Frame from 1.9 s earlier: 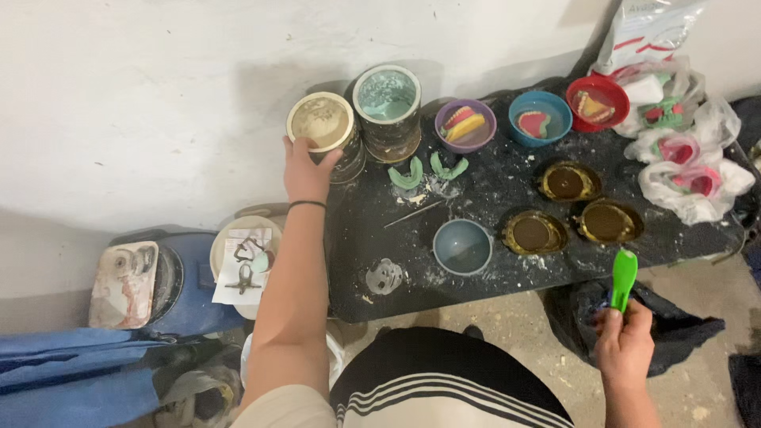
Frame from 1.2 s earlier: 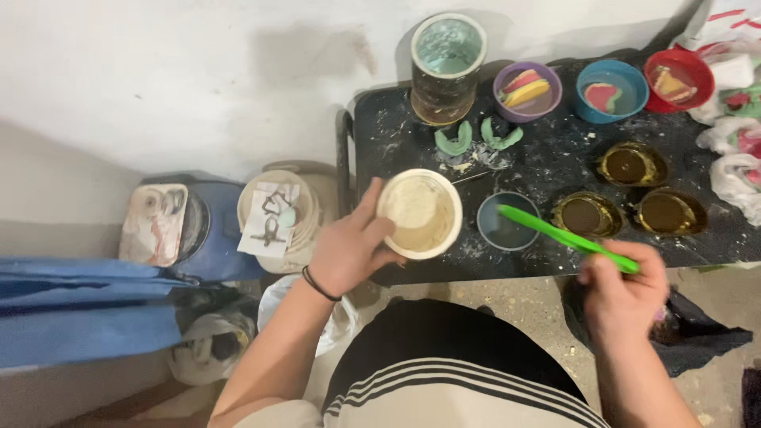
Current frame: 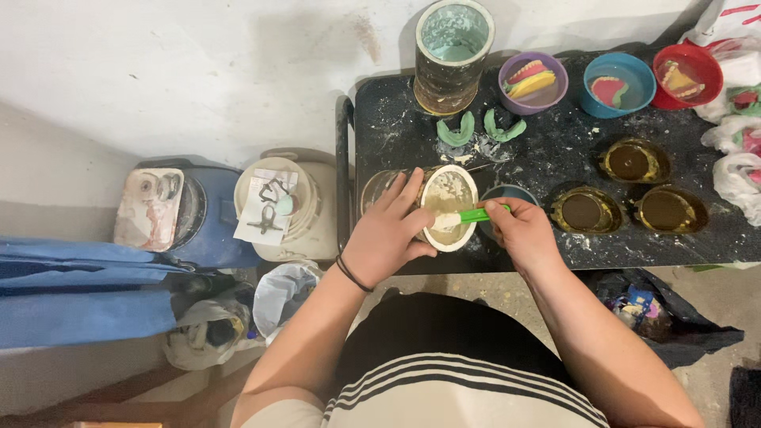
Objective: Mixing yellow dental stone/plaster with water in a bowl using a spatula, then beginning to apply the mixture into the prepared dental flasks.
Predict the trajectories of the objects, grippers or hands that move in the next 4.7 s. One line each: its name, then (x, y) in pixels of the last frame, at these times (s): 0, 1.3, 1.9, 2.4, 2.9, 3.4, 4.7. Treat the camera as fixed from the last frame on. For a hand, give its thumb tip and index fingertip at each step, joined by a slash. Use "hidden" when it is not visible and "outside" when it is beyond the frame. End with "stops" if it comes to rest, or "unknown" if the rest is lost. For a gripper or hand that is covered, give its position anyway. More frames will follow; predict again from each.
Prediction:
green-handled spatula: (468, 216) (511, 202) (463, 219) (490, 211) (537, 213) (457, 202) (561, 209)
right hand: (488, 205)/(481, 205) (539, 216)/(534, 201) (474, 209)/(467, 210) (516, 205)/(507, 203) (553, 230)/(545, 217) (462, 212)/(459, 200) (590, 203)/(581, 201)

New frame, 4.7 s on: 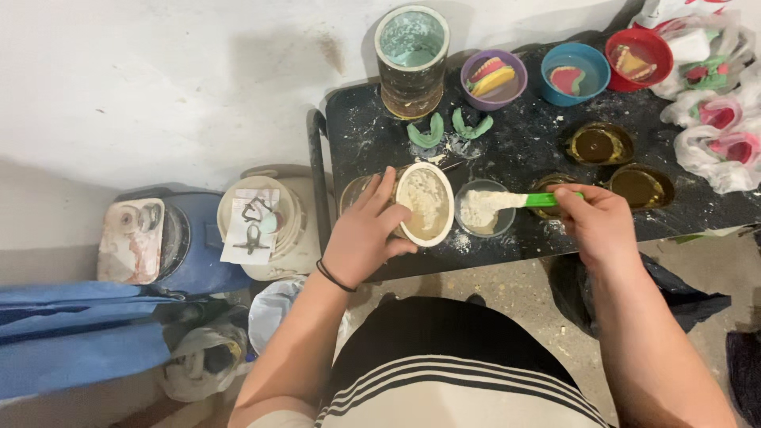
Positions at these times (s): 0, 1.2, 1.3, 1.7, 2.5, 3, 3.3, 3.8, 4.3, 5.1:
green-handled spatula: (531, 200) (435, 215) (434, 222) (442, 218) (523, 202) (512, 218) (522, 207) (538, 196) (432, 216) (524, 204)
right hand: (557, 191)/(549, 190) (430, 225)/(425, 212) (432, 221)/(430, 212) (457, 210)/(452, 206) (541, 204)/(536, 197) (525, 223)/(518, 215) (539, 209)/(536, 199) (566, 196)/(559, 189) (440, 214)/(437, 210) (538, 208)/(537, 196)

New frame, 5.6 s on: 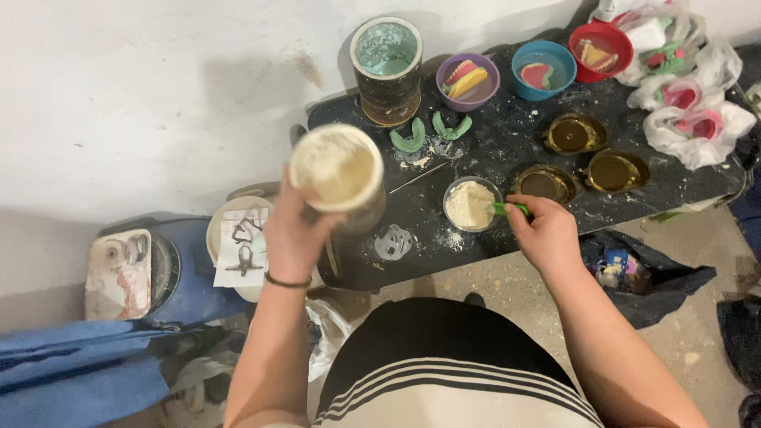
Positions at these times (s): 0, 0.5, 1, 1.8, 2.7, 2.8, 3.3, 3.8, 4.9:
cream-rimmed canister of yellow plaster powder: (340, 177) (325, 105) stops
blue bowl with pink and green denture model: (543, 70) (543, 70) (543, 70) (554, 74) (539, 169) (539, 169) (539, 169) (540, 165) (541, 78)
left hand: (349, 212)/(320, 198) (336, 128)/(311, 121) (417, 208)/(405, 185) (454, 199)/(449, 188) (449, 247)/(452, 235) (448, 249)/(452, 236) (447, 253)/(450, 239) (446, 253)/(449, 241) (429, 251)/(429, 239)
right hand: (511, 207)/(509, 199) (552, 252)/(557, 237) (569, 161)/(576, 143) (563, 113)/(573, 104) (555, 208)/(565, 195) (556, 210)/(565, 196) (555, 208)/(567, 195) (554, 202)/(566, 191) (544, 110)/(557, 104)

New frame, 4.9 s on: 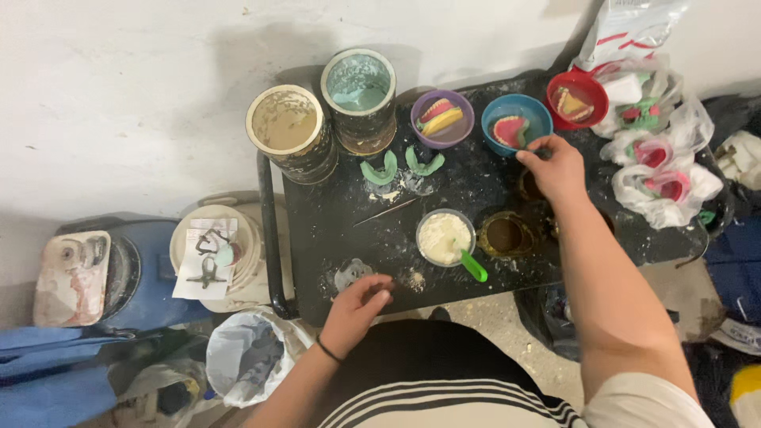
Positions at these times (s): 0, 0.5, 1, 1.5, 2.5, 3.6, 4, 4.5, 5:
green-handled spatula: (468, 262) (468, 262) (483, 243) (479, 245) (464, 247) (463, 233) (464, 243) stops
left hand: (387, 295)/(389, 280) (392, 288)/(394, 277) (437, 273)/(422, 209) (435, 234)/(421, 196) (451, 273)/(440, 208) stops
right hand: (518, 156)/(532, 151) (526, 170)/(527, 136) (478, 248)/(478, 235) (476, 248)/(471, 238) (454, 253)/(444, 245) (449, 239)/(444, 233) (452, 253)/(447, 243) stops

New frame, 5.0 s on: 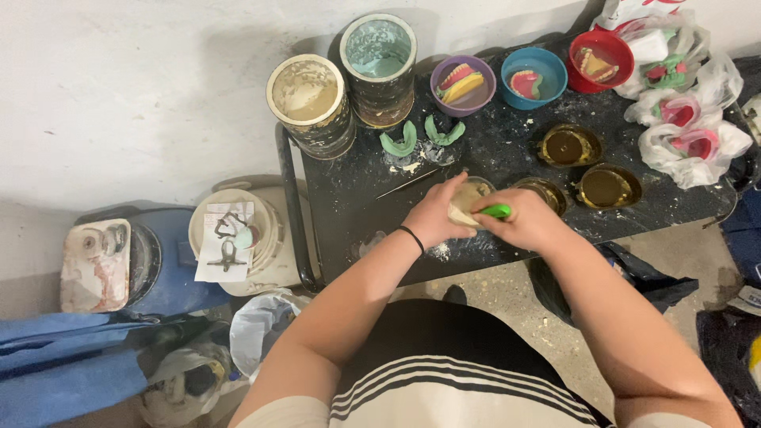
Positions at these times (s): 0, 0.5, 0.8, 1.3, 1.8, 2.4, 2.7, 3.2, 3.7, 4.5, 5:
green-handled spatula: (491, 212) (492, 214) (505, 201) (508, 205) (512, 209) (488, 206) (512, 184) (511, 202) (489, 192) (513, 194) (537, 208)
gray-blue mixing bowl: (472, 203) (473, 202) (474, 203) (475, 204) (475, 203) (473, 201) (474, 204) (481, 209) (493, 221) (490, 206) (500, 195)
left hand: (477, 235)/(464, 173) (479, 235)/(464, 173) (477, 237)/(463, 173) (477, 236)/(463, 175) (477, 236)/(462, 174) (480, 233)/(464, 173) (472, 245)/(452, 170) (456, 189)/(466, 177) (480, 194)/(493, 177) (460, 181)/(481, 167) (467, 176)/(483, 158)
right hand: (477, 221)/(473, 212) (479, 220)/(473, 212) (496, 210)/(488, 201) (497, 211)/(491, 204) (501, 216)/(494, 208) (474, 215)/(472, 207) (494, 191)/(499, 182) (530, 201)/(521, 199) (513, 184)/(513, 174) (523, 197)/(544, 197) (554, 206)/(569, 213)

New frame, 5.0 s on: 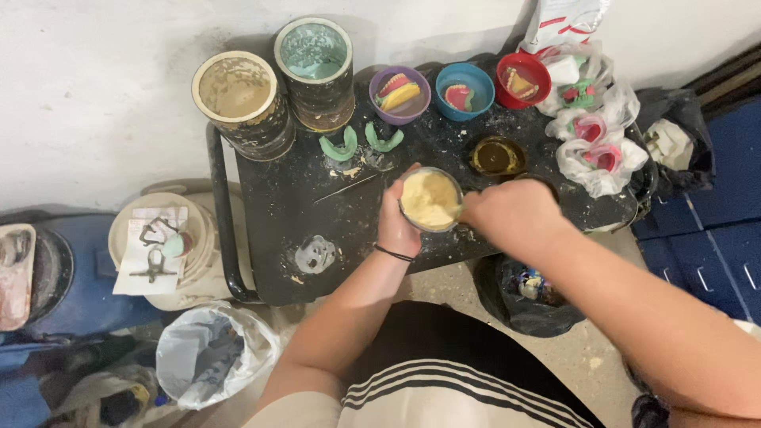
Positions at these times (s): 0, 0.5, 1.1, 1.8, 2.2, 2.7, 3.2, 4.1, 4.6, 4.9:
green-handled spatula: (459, 210) (479, 194) (486, 203) (492, 194) (477, 225) (492, 208) (492, 194) (498, 198) (501, 199) (502, 208)
gray-blue mixing bowl: (430, 200) (460, 211) (467, 211) (466, 211) (457, 205) (463, 209) (470, 211) (468, 207) (455, 195) (473, 204)
left hand: (399, 181)/(416, 164) (430, 186)/(447, 177) (439, 185)/(455, 183) (436, 182)/(454, 183) (429, 182)/(445, 182) (438, 176)/(456, 182) (447, 183)/(461, 189) (444, 180)/(457, 186) (424, 166)/(447, 172) (445, 168)/(467, 176)
right hand: (473, 209)/(486, 215) (490, 183)/(502, 193) (506, 188)/(510, 203) (508, 193)/(519, 205) (508, 213)/(508, 226) (520, 202)/(525, 213) (507, 192)/(518, 196) (513, 191)/(528, 200) (524, 199)/(525, 193) (540, 214)/(513, 204)

